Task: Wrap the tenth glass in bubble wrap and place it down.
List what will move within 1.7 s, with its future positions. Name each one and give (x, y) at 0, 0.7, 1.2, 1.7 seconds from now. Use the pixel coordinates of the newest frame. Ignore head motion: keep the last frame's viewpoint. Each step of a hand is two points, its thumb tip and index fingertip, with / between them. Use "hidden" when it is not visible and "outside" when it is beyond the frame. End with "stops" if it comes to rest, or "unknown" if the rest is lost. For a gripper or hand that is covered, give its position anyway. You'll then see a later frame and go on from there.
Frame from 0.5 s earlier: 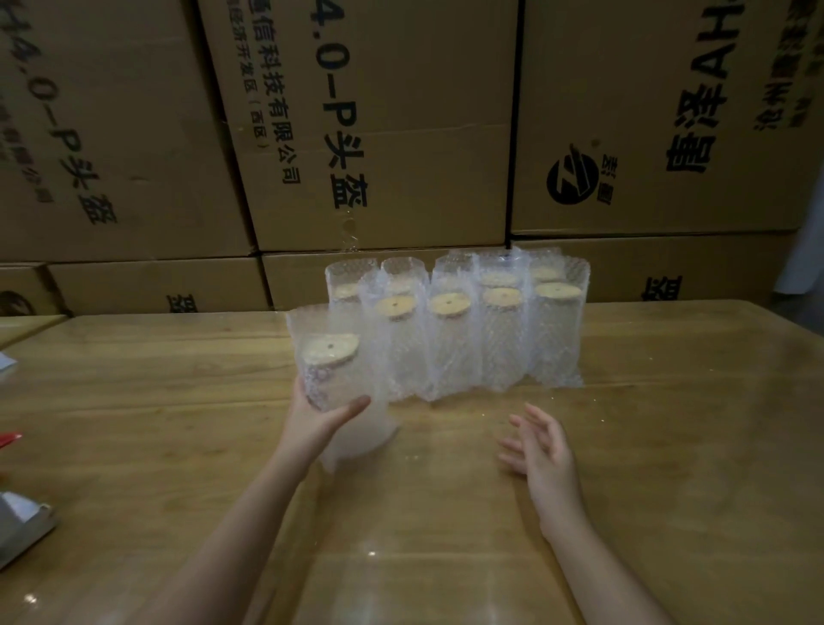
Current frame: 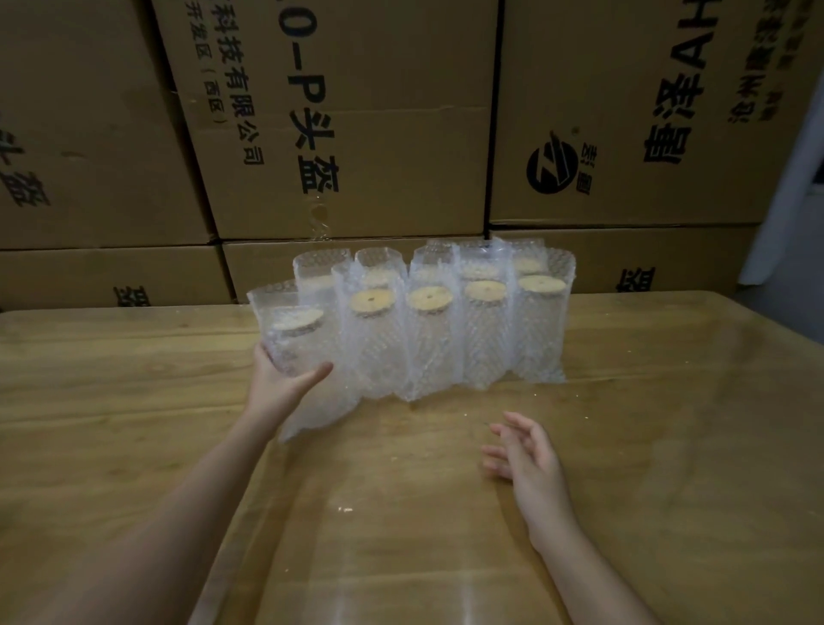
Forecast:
bubble-wrapped glass with bamboo lid: (308, 361) (318, 351) stops
left hand: (334, 363)/(274, 333) (338, 411)/(317, 372) (338, 402)/(323, 378) (339, 404)/(315, 383)

